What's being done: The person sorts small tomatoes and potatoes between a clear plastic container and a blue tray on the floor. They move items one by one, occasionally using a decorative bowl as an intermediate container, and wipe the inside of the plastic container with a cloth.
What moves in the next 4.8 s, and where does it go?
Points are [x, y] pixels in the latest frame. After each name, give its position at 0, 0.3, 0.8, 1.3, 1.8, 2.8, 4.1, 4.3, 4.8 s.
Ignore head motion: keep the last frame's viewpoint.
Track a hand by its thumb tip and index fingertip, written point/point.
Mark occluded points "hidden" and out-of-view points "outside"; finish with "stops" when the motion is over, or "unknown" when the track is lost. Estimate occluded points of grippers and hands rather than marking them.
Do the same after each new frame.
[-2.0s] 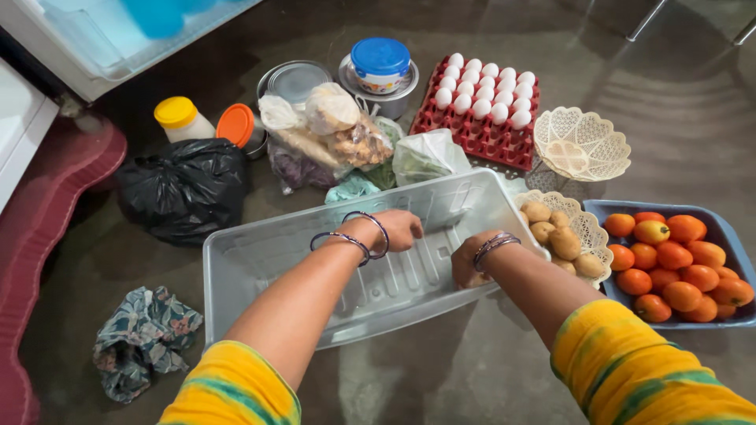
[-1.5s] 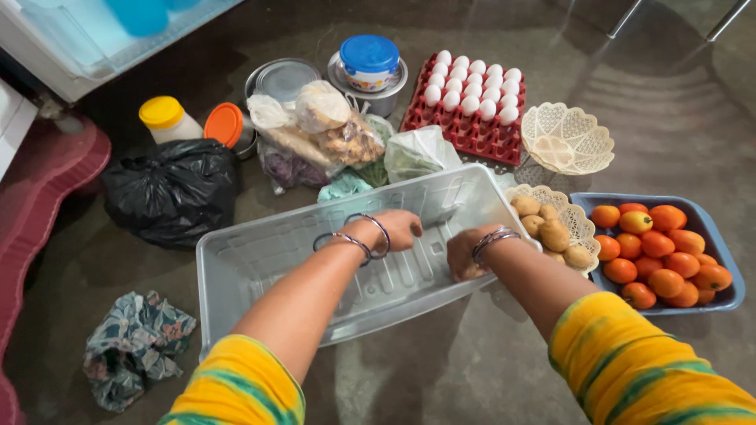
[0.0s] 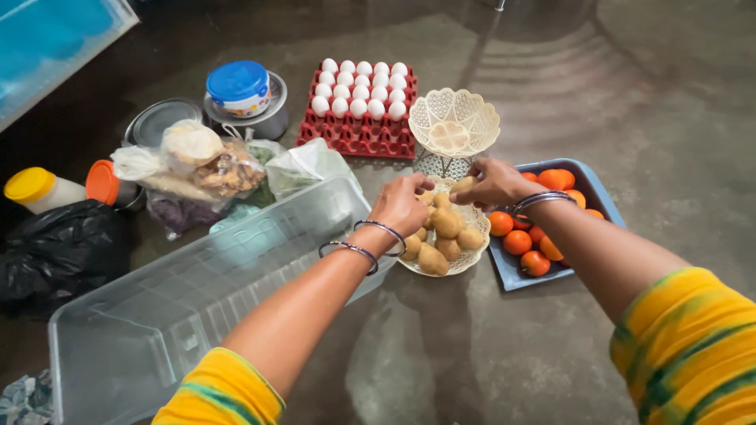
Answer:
clear plastic container: [219, 305] [219, 305] [219, 305] [219, 305] [271, 282] [263, 291] [263, 291] [263, 291] [275, 278]
light teal cloth: [242, 230] [242, 230] [242, 230] [242, 230] [242, 230] [227, 225] [194, 159] [212, 202] [255, 275]
oval potato: [464, 185] [464, 203] stops
left hand: [421, 203]/[429, 185] [411, 190]/[421, 175] [310, 213]/[319, 191] [188, 255]/[189, 235] [92, 326]/[54, 309] [215, 225]/[217, 225] [150, 127]/[141, 110] [188, 204]/[184, 163] [252, 283]/[262, 267]
right hand: [452, 199]/[470, 188] [448, 178]/[452, 171] [324, 191]/[320, 183] [243, 271]/[226, 261] [287, 240]/[263, 212] [205, 213]/[244, 222] [204, 178]/[203, 161] [236, 196]/[235, 181] [368, 196]/[377, 183]

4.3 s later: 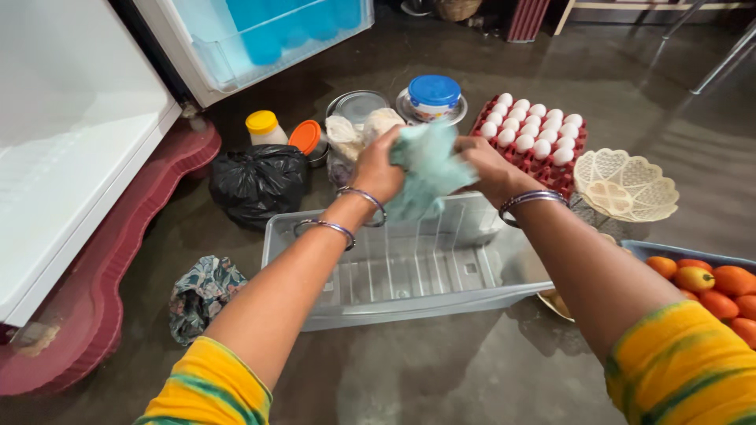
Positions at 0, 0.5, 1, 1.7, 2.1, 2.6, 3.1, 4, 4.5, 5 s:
clear plastic container: [404, 262] [401, 258] [395, 267] [375, 270] [375, 277] [372, 273] [384, 260] [382, 262] [385, 267] [393, 272]
light teal cloth: [425, 168] [413, 241] [412, 256] [479, 262] [459, 251] [436, 255] [338, 302] [335, 305] [427, 241] [333, 174]
left hand: [409, 163]/[418, 133] [407, 247]/[416, 238] [419, 222]/[421, 217] [451, 264]/[470, 266] [468, 252]/[466, 246] [439, 247]/[427, 244] [330, 290]/[335, 282] [318, 311]/[329, 307] [414, 233]/[435, 218] [335, 186]/[322, 166]
right hand: [439, 170]/[432, 160] [522, 211]/[531, 204] [505, 202]/[525, 199] [504, 202]/[522, 194] [502, 203]/[521, 195] [500, 205]/[518, 196] [501, 204]/[520, 193] [493, 207]/[511, 196] [485, 209]/[507, 190] [458, 342]/[440, 307]

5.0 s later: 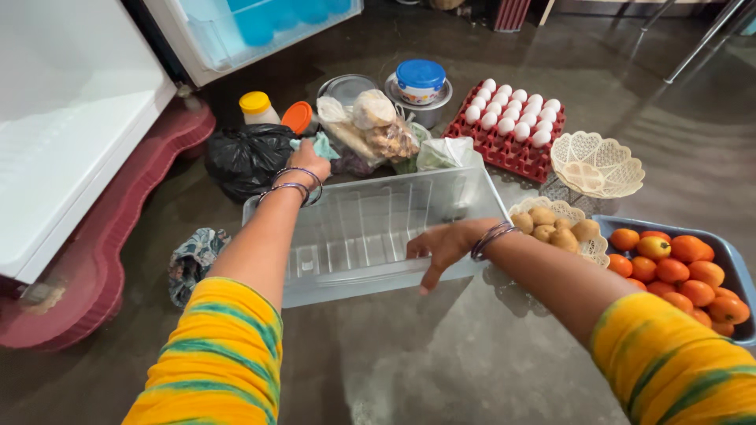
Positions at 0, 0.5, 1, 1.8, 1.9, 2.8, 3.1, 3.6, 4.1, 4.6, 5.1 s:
clear plastic container: [372, 234] [384, 246] [384, 231] [400, 280] [401, 269] [373, 209] [373, 219] [368, 226] [353, 218] stops
left hand: [322, 161]/[310, 143] [291, 146]/[281, 136] [252, 134]/[255, 142] [276, 171]/[259, 187] [277, 166]/[255, 179] [242, 151]/[238, 176] [256, 139]/[237, 138] [354, 220]/[360, 217] [401, 228]/[405, 225] [483, 205]/[490, 197] [543, 250]/[536, 227]
right hand: [428, 292]/[414, 266] [406, 201]/[423, 201] [434, 186]/[441, 207] [429, 227]/[435, 236] [433, 221]/[442, 228] [391, 195]/[416, 186] [381, 220]/[398, 202] [391, 250]/[402, 233] [426, 271]/[422, 242] [502, 222]/[498, 209] [555, 228]/[547, 216]

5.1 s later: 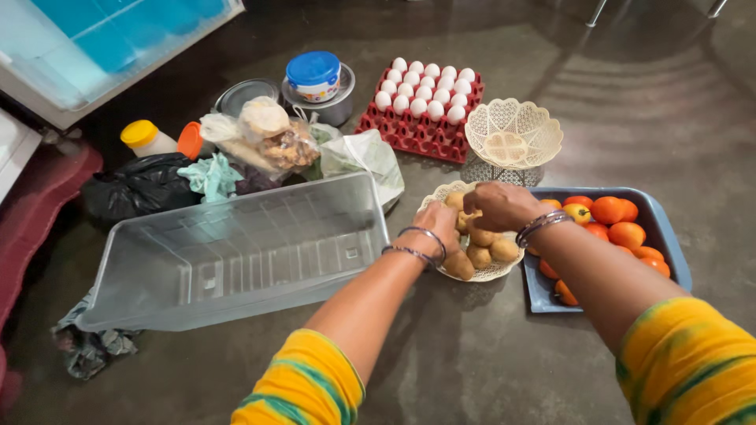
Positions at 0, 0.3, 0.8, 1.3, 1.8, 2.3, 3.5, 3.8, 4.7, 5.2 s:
handful of potatoes: [468, 246] [467, 238] [463, 240] [467, 235] [421, 207] [328, 234] [346, 269] stops
pair of potatoes: hidden hidden hidden hidden [490, 248] [490, 248] [490, 248] [490, 248] [492, 235] [487, 232]
left hand: [460, 256]/[454, 229] [468, 286]/[454, 238] [465, 274]/[449, 244] [480, 269]/[463, 234] [418, 248]/[424, 204] [329, 266]/[325, 244] [361, 209]/[364, 207] [409, 195]/[419, 189] [458, 273]/[463, 249] [458, 270]/[458, 246]
right hand: [475, 225]/[467, 212] [474, 232]/[467, 212] [470, 235]/[465, 214] [466, 227]/[457, 217] [430, 200]/[411, 178] [343, 240]/[329, 223] [370, 212]/[365, 203] [420, 195]/[416, 184] [494, 246]/[495, 242] [493, 247]/[490, 244]

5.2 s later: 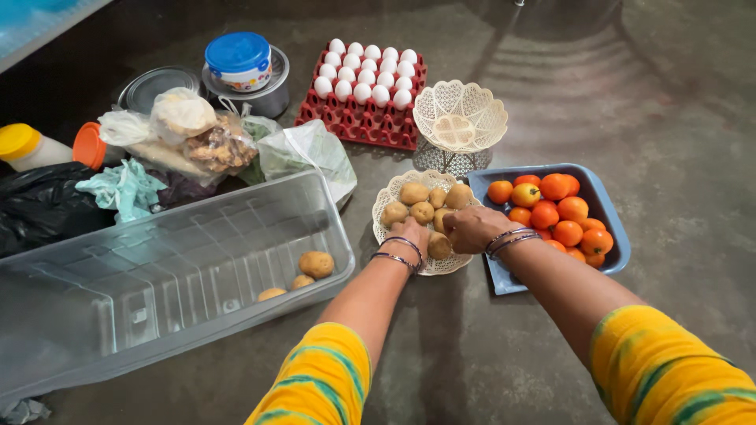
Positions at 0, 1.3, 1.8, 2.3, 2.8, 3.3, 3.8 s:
pair of potatoes: [449, 223] hidden [295, 248] [306, 246] stops
round potato: [395, 213] [395, 213] [395, 213] [395, 213] [395, 213] [395, 213] [403, 228]
left hand: [421, 264]/[417, 238] [281, 278]/[291, 263] [269, 266]/[292, 252] [303, 202]/[314, 197] [403, 179]/[410, 164] [440, 243]/[448, 233] [440, 253]/[443, 237]
right hand: [455, 238]/[451, 235] [309, 250]/[300, 243] [316, 250]/[302, 248] [320, 211]/[301, 205] [427, 195]/[412, 188] [463, 210]/[446, 188] [449, 216]/[440, 192]

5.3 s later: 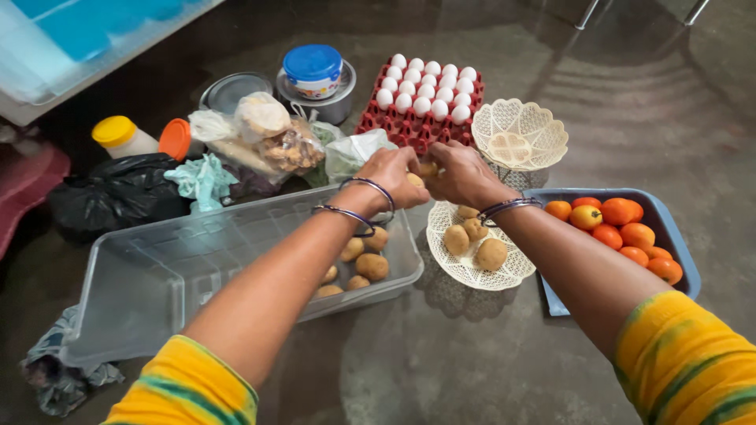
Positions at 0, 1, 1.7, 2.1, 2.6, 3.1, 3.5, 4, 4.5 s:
oval potato: [428, 169] [365, 246] [381, 244] [381, 244] [381, 244] [381, 244] [381, 244] [381, 244] hidden
round potato: [413, 182] hidden hidden [333, 250] [327, 250] stops
small potato: [475, 229] [475, 229] [475, 229] [475, 229] [475, 229] [475, 229] [478, 230] [482, 232] [460, 202]
left hand: [423, 195]/[413, 173] [331, 237]/[338, 225] [323, 250]/[322, 241] [331, 258]/[326, 239] [411, 180]/[417, 178] [477, 208]/[479, 191] [482, 216]/[488, 208] [474, 215]/[475, 199] [446, 178]/[446, 156]
right hand: [426, 180]/[429, 159] [369, 246]/[356, 235] [382, 216]/[371, 210] [404, 199]/[393, 192] [465, 203]/[458, 193] [488, 225]/[475, 206] [473, 244]/[466, 225] [480, 248]/[470, 234] [467, 216]/[454, 202]

